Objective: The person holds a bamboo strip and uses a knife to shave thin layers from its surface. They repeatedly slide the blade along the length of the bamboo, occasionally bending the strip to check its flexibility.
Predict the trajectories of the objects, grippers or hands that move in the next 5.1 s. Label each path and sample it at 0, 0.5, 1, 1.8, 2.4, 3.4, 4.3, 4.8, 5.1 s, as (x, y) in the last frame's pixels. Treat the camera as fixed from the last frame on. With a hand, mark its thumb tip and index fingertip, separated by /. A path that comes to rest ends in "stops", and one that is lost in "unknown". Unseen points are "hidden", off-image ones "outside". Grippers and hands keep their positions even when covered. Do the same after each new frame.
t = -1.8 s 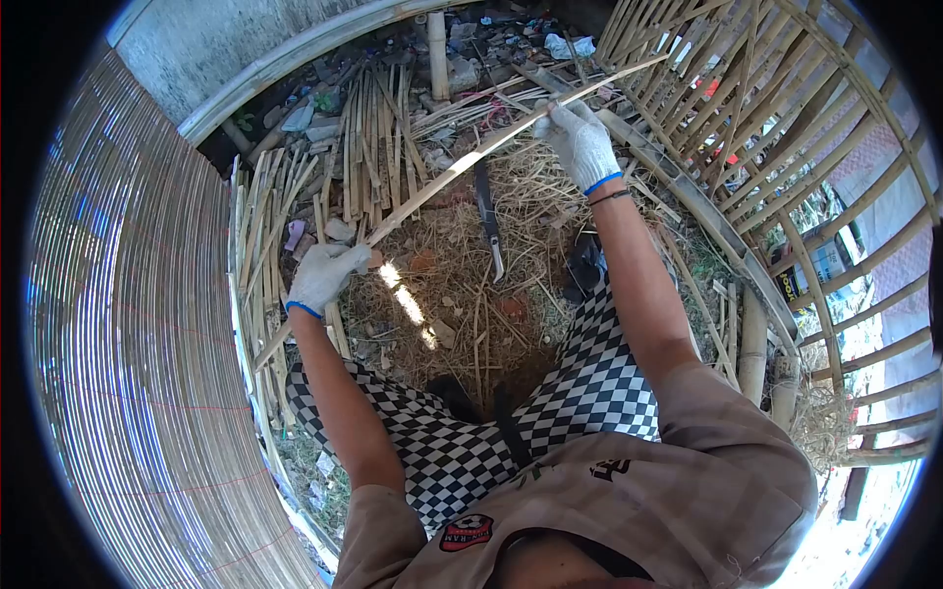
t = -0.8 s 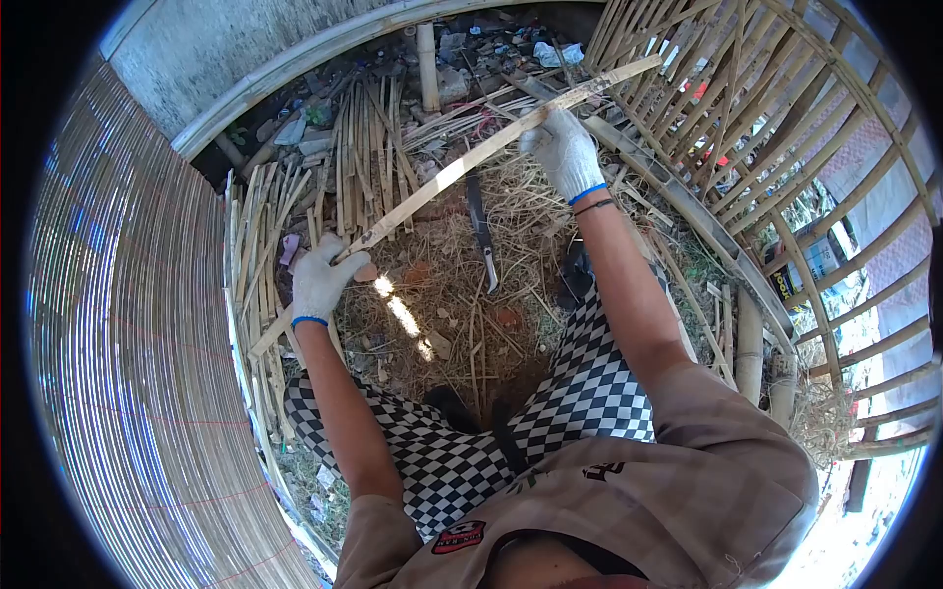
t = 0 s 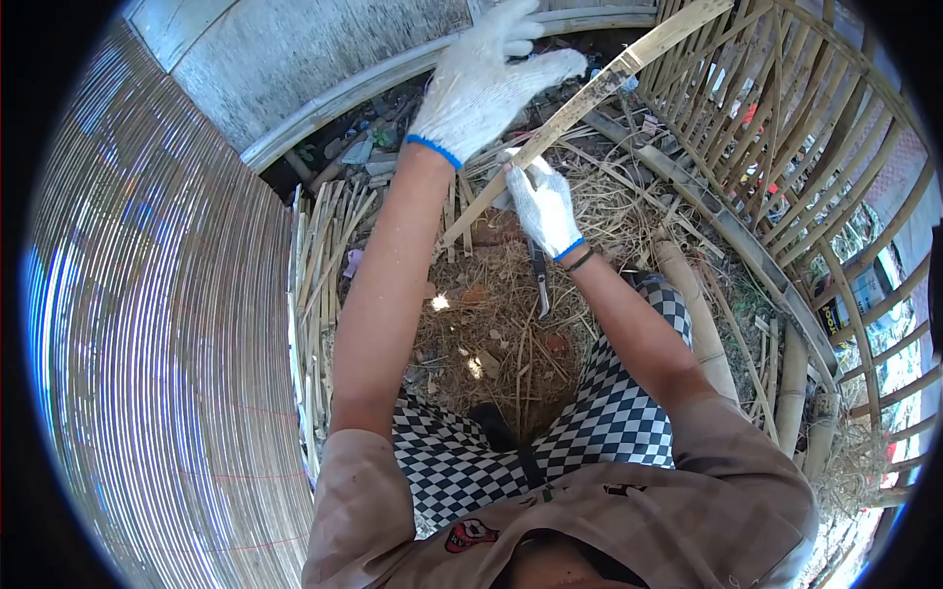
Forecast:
long bamboo strip: (557, 125) (545, 122) (271, 143) (292, 231) (276, 253) (318, 274) (324, 274) (337, 281) (337, 274)
long dark-bladed knife: (538, 265) (538, 265) (538, 265) (529, 248) (477, 198) (433, 242) (432, 245) (409, 239) (407, 238)
left hand: (568, 62)/(534, 8) (599, 73)/(592, 76) unknown
right hand: (509, 169)/(503, 163) (486, 188)/(485, 162) (516, 203)/(527, 191) (535, 280)/(548, 277) (498, 231)/(505, 220) (464, 283)/(466, 270) (468, 286)/(466, 269) (458, 284)/(460, 270) (458, 286)/(456, 272)

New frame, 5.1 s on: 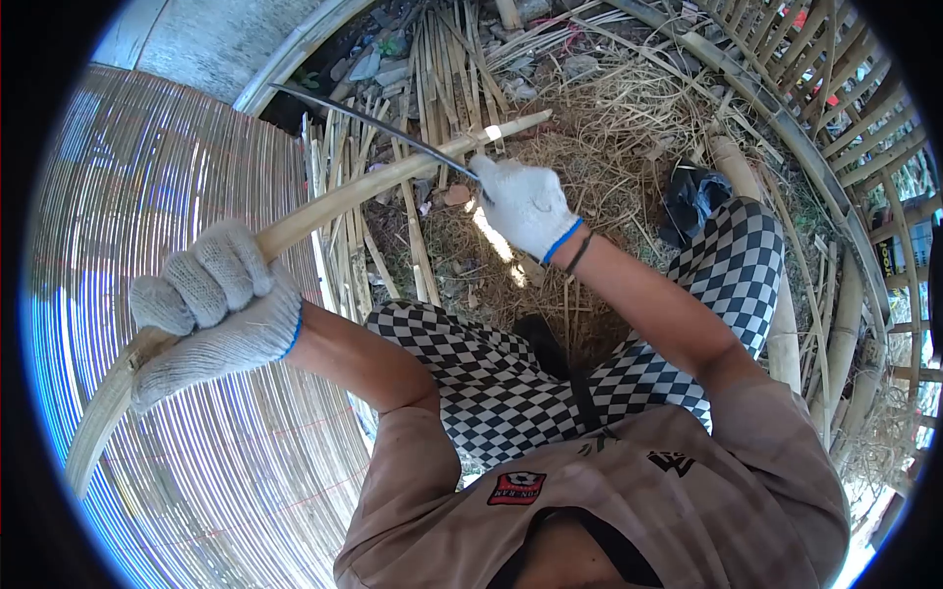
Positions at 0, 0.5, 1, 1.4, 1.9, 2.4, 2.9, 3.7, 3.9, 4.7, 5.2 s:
long bamboo strip: (315, 214) (308, 212) (305, 220) (303, 217) (266, 166) (253, 113) (300, 148) (306, 202) (299, 198) (343, 101) (341, 126)
long dark-bladed knife: (415, 144) (456, 136) (465, 131) (475, 119) (456, 118) (436, 144) (441, 162) (430, 183) (451, 170) (467, 149) (474, 145)
left hand: (149, 410)/(191, 332) (143, 405)/(188, 334) (151, 420)/(190, 342) (145, 406)/(184, 335) (306, 128)/(355, 132) (275, 96)/(326, 108) (362, 144)/(358, 135) (321, 172)/(367, 195) (318, 168)/(363, 194) (368, 91)/(389, 104) (375, 111)/(398, 137)
right hand: (489, 193)/(484, 176) (492, 187)/(494, 172) (498, 178)/(505, 164) (502, 176)/(507, 159) (486, 168)/(492, 144) (478, 197)/(490, 183) (485, 208)/(493, 193) (473, 222)/(480, 207) (488, 212)/(492, 197) (487, 187)/(496, 181) (499, 200)/(497, 193)

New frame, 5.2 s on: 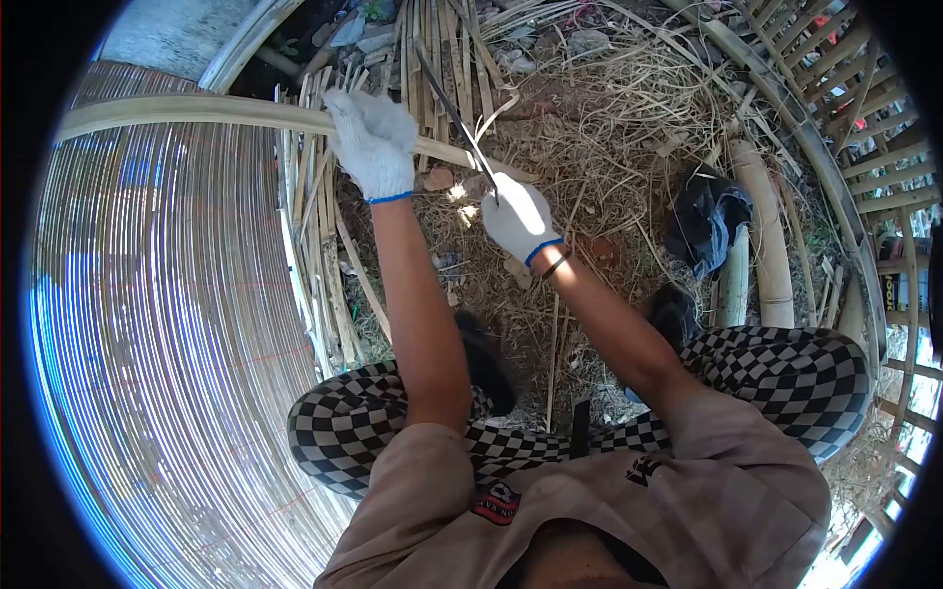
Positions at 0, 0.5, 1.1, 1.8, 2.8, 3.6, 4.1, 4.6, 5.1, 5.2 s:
long bamboo strip: (287, 118) (305, 136) (244, 131) outside outside outside outside outside outside outside
long dark-bladed knife: (463, 130) (473, 136) (517, 119) (532, 64) (553, 83) (515, 55) (552, 82) (544, 75) (526, 64) (562, 92)
left hand: (332, 96)/(363, 128) (342, 107)/(378, 150) (279, 92)/(344, 132) outside/(404, 12) outside outside outside/(393, 8) outside outside outside
right hand: (489, 198)/(487, 189) (497, 203)/(505, 198) (534, 187)/(543, 189) (548, 112)/(555, 115) (560, 126)/(570, 130) (530, 106)/(540, 98) (555, 127)/(563, 131) (551, 112)/(560, 111) (548, 108)/(556, 112) (566, 133)/(575, 132)

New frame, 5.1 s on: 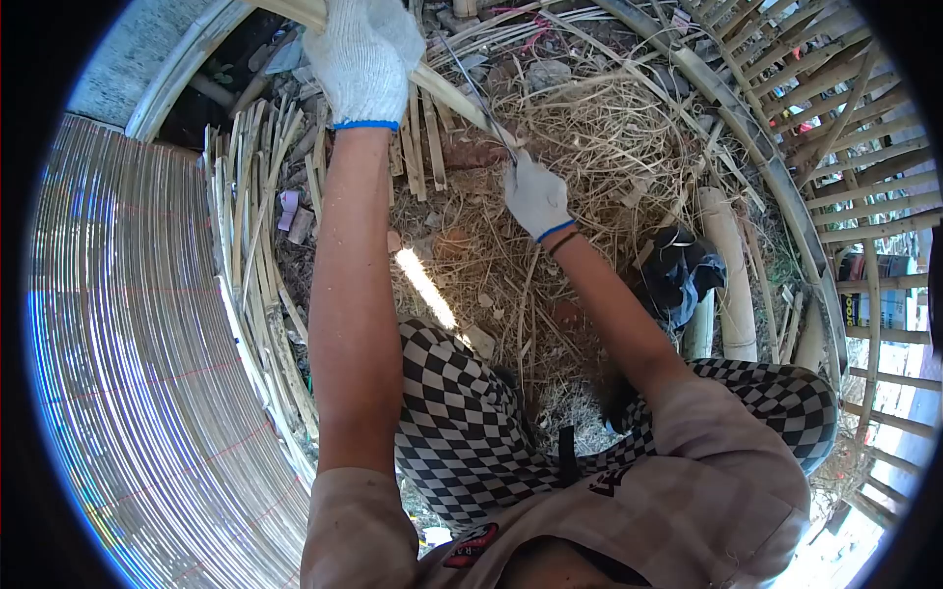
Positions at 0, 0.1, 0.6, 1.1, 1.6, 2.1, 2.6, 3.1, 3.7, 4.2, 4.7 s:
long bamboo strip: (312, 12) (302, 21) (263, 52) (221, 69) (174, 108) (172, 131) (203, 175) (298, 173) (303, 176) (291, 148) (323, 134)
long dark-bladed knife: (488, 113) (519, 133) (523, 140) (509, 127) (440, 126) (361, 121) (340, 141) (435, 118) (442, 119) (408, 121) (492, 132)
left hand: outside/(360, 4) outside/(346, 19) (265, 21)/(315, 53) (231, 35)/(292, 93) (190, 53)/(251, 45) unknown
right hand: (512, 168)/(520, 170) (523, 181)/(531, 178) (527, 188)/(537, 188) (528, 182)/(536, 182) (468, 219)/(474, 205) (436, 235)/(449, 222) (419, 256)/(440, 239) (468, 209)/(477, 200) (474, 206)/(481, 195) (455, 196)/(460, 194) (505, 173)/(509, 171)

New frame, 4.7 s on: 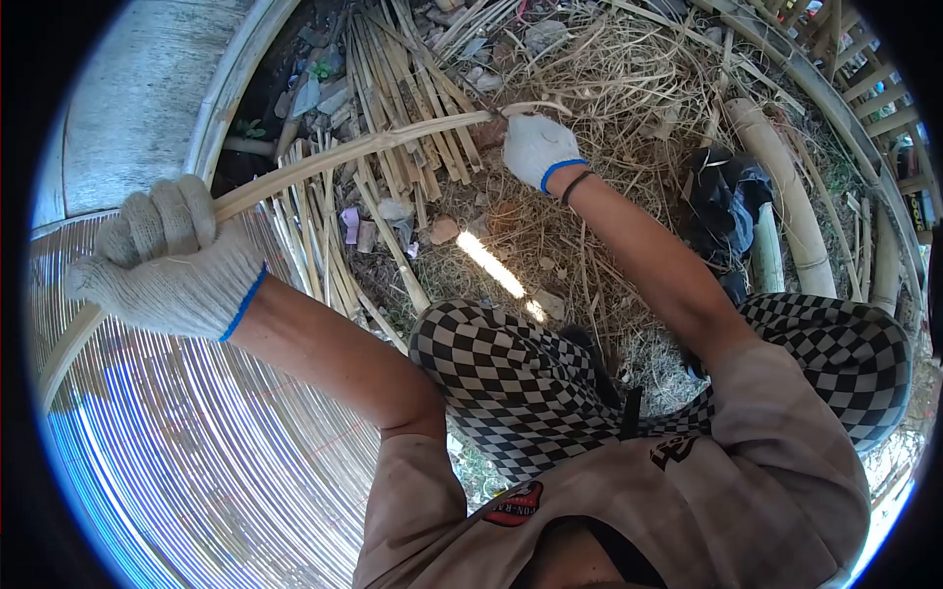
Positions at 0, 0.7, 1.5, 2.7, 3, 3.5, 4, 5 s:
long bamboo strip: (287, 177) (302, 166) (308, 166) (267, 179) (251, 172) (282, 183) (297, 184) (299, 168)
long dark-bladed knife: (489, 107) (512, 113) (479, 104) (551, 174) (550, 183) (445, 134) (450, 102) (541, 113)
left hand: (69, 261)/(140, 286) (65, 254)/(139, 276) (86, 241)/(143, 284) (121, 323)/(140, 231) (100, 317)/(154, 238) (132, 403)/(175, 303) (139, 425)/(183, 311) (122, 375)/(172, 282)
right hand: (514, 141)/(519, 138) (540, 148)/(542, 147) (535, 138)/(542, 142) (550, 199)/(548, 218) (538, 210)/(537, 231) (499, 191)/(515, 194) (487, 171)/(495, 173) (546, 145)/(553, 157)

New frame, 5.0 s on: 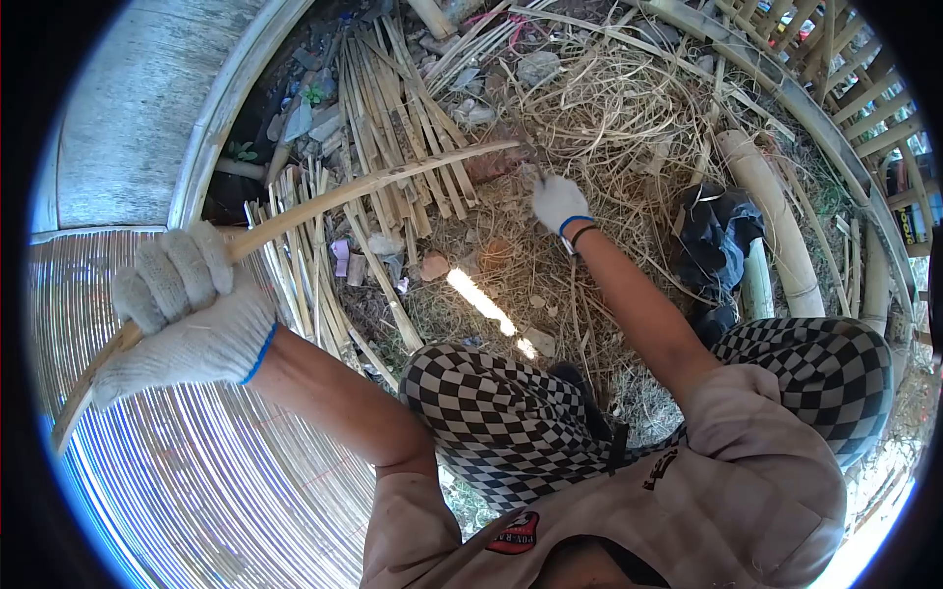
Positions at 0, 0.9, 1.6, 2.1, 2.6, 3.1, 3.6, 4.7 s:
long bamboo strip: (287, 219) (307, 237) (255, 191) (207, 215) (275, 212) (347, 236) (397, 211) (371, 236)
long dark-bladed knife: (532, 150) (466, 140) (551, 145) (553, 204) stops
left hand: (119, 422)/(164, 334) (138, 440)/(183, 361) (157, 215)/(248, 215) (180, 212)/(229, 194) (233, 195)/(255, 154) (311, 159)/(331, 148) (311, 171)/(321, 164) (277, 190)/(285, 187)
right hand: (537, 183)/(544, 194) (504, 191)/(511, 194) (564, 191)/(578, 198) (521, 151)/(520, 77) (681, 306)/(709, 249) (643, 494)/(639, 453) (745, 419)/(685, 284) (732, 445)/(694, 317)

